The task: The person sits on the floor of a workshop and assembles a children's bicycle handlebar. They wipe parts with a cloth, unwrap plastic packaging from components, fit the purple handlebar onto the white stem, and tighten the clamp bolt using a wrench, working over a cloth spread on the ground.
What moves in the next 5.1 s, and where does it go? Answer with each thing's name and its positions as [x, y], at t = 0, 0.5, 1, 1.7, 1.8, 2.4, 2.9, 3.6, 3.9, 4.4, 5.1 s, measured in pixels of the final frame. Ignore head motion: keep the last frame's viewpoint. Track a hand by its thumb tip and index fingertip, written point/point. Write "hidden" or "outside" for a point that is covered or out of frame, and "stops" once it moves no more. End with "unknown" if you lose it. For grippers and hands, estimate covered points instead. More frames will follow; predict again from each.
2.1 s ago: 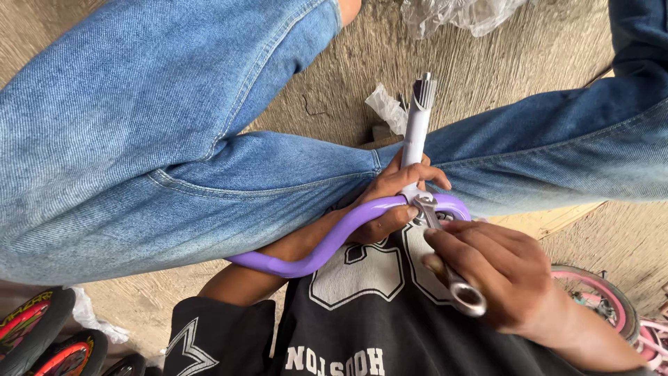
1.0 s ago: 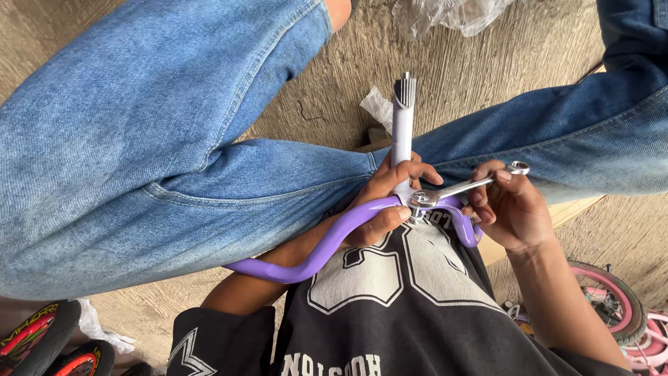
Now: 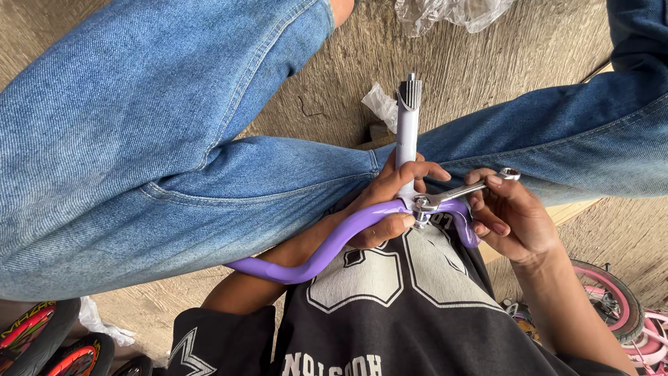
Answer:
purple handlebar with white stem: [410, 202] [410, 204] [402, 201] [395, 206] [396, 206] [393, 204] [390, 206] [392, 206] [393, 205] stops
silver combination wrench: [466, 189] [464, 190] [457, 185] [445, 186] [446, 186] [446, 184] [448, 185] [468, 192] [472, 198] [476, 204] [436, 202]
left hand: [408, 227]/[441, 175] [426, 242]/[436, 188] [423, 236]/[416, 189] [388, 207]/[398, 173] [389, 206]/[398, 174] [388, 203]/[393, 173] [387, 201]/[392, 175] [387, 196]/[394, 175] [387, 192]/[395, 173] [376, 184]/[398, 174] [377, 181]/[399, 175]
right hand: [496, 179]/[474, 184] [495, 179]/[474, 183] [488, 175]/[466, 180] [478, 173]/[454, 179] [478, 174]/[454, 179] [479, 173]/[453, 177] [479, 174]/[455, 177] [500, 190]/[475, 187] [499, 199]/[476, 195] [488, 202]/[473, 195] [427, 222]/[422, 197]

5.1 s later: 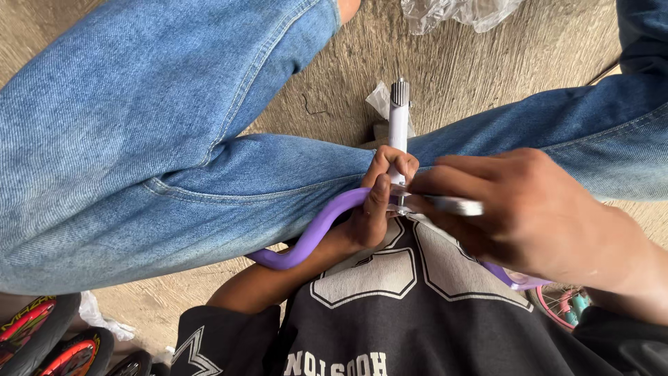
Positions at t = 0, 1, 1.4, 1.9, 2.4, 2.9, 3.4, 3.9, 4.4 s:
purple handlebar with white stem: [398, 200] [394, 192] [399, 198] [414, 187] [408, 184] [413, 188] [407, 203] [403, 204] [399, 195]
silver combination wrench: [444, 203] [440, 193] [448, 200] [456, 189] [445, 183] [470, 184] [467, 204] [457, 212] [445, 197]
left hand: [382, 180]/[405, 174] [376, 192]/[375, 121] [384, 300]/[381, 248] [411, 111]/[421, 128] [410, 118]/[412, 127] [415, 138]/[422, 142] [412, 159]/[417, 154] [413, 164]/[417, 160] [410, 157]/[414, 150]
right hand: [434, 222]/[429, 197] [427, 208]/[422, 173] [438, 212]/[428, 178] [454, 202]/[448, 171] [444, 195]/[439, 167] [456, 202]/[460, 179] [449, 214]/[449, 193] [441, 221]/[440, 201] [433, 207]/[432, 187]

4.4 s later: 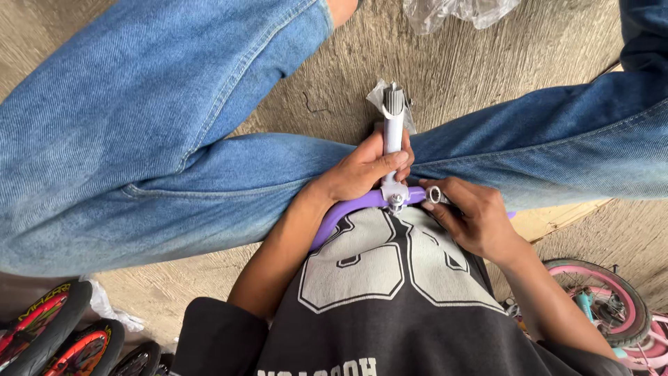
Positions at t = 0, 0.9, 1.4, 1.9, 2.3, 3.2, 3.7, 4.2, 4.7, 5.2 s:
silver combination wrench: [439, 196] [436, 198] [436, 197] [534, 195] [461, 213] [413, 195] [413, 207] [432, 216] [420, 220] [433, 248]
left hand: [405, 157]/[410, 150] [399, 157]/[401, 154] [403, 158]/[404, 155] [401, 159]/[404, 153] [402, 163]/[402, 161] [404, 168]/[405, 167] [406, 165]/[406, 163] stops
right hand: [428, 207]/[426, 187] [426, 206]/[423, 187] [424, 206]/[424, 189] [542, 246]/[526, 205] [475, 230]/[460, 211] [415, 182]/[423, 178] [416, 204]/[437, 192] [436, 233]/[436, 211] [433, 239]/[421, 211] [449, 280]/[424, 224]

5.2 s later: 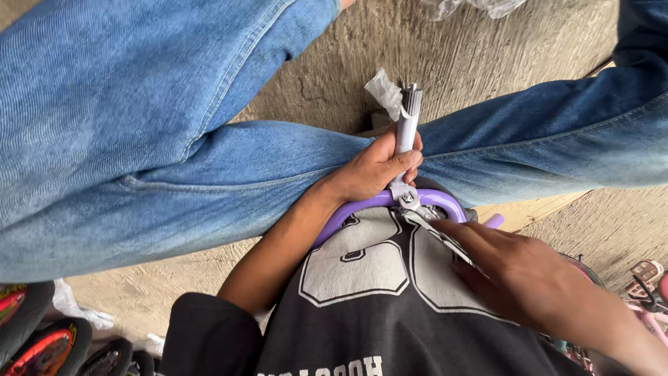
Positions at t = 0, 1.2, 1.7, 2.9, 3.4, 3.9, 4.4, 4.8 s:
purple handlebar with white stem: [404, 195] [408, 200] [413, 135] [407, 201] [405, 203] [406, 203] [416, 141] [403, 194]
silver combination wrench: [447, 240] [405, 219] [383, 207] [464, 212] [459, 213] [421, 248] [316, 192] [483, 199]
left hand: [418, 157]/[419, 152] [425, 167]/[423, 160] [421, 164]/[426, 161] [425, 164]/[422, 160] [425, 169]/[423, 164] [426, 168]/[423, 165] [416, 161]/[420, 158] [420, 159]/[418, 155]
right hand: [463, 272]/[438, 216] [305, 262]/[280, 226] [382, 217]/[381, 183] [489, 221]/[477, 211] [485, 224]/[471, 215] [422, 291]/[397, 267] [341, 196]/[330, 176] [514, 213]/[505, 199]

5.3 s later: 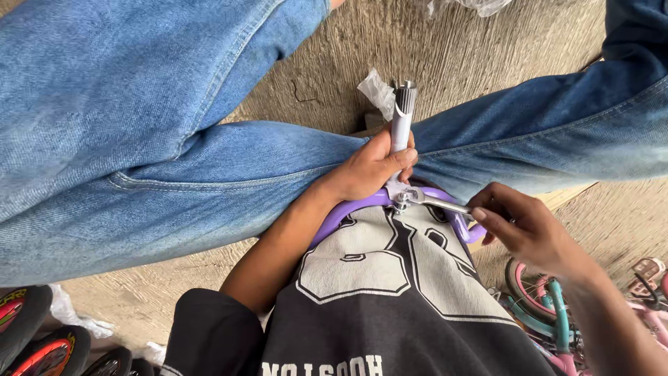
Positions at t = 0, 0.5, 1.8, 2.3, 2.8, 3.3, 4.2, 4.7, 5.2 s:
purple handlebar with white stem: [399, 194] [369, 190] [378, 131] [390, 172] [425, 169] [422, 193] [381, 216] [336, 231] [329, 158]
silver combination wrench: [459, 208] [445, 204] [313, 211] [503, 114] [478, 172] [458, 183] [436, 222] [382, 235] hidden
left hand: [416, 155]/[413, 152] [413, 156]/[410, 152] [416, 155]/[416, 154] [409, 144]/[406, 144] [405, 131]/[406, 127] [416, 148]/[412, 146] [432, 171]/[411, 177] [414, 173]/[396, 183] [422, 157]/[410, 167]
right hand: [477, 215]/[472, 215] [461, 207]/[459, 205] [304, 243]/[305, 189] [498, 142]/[485, 126] [504, 199]/[477, 173] [470, 189]/[471, 176] [453, 246]/[446, 213] [479, 341]/[431, 262] [184, 204]/[112, 177]

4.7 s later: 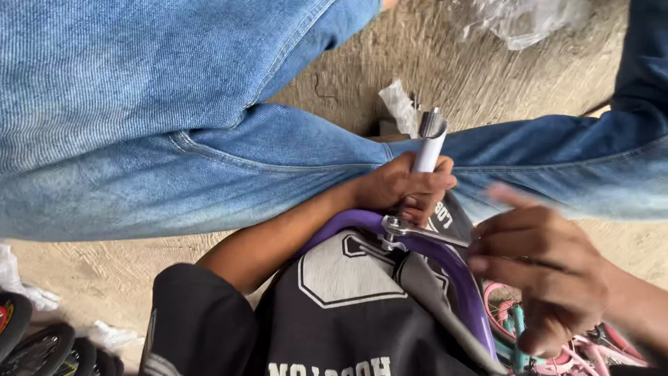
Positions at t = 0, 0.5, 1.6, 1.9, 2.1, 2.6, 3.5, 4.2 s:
purple handlebar with white stem: [395, 228] [437, 154] outside hidden hidden hidden hidden hidden
silver combination wrench: [444, 238] hidden hidden hidden hidden hidden hidden outside
left hand: [453, 184]/[430, 191] [448, 171]/[434, 178] [435, 32]/[450, 65] [399, 123]/[360, 92] [386, 48]/[321, 45] outside outside unknown
right hand: [540, 350]/[484, 271] [250, 177]/[195, 135] [590, 181]/[599, 162] outside outside outside unknown

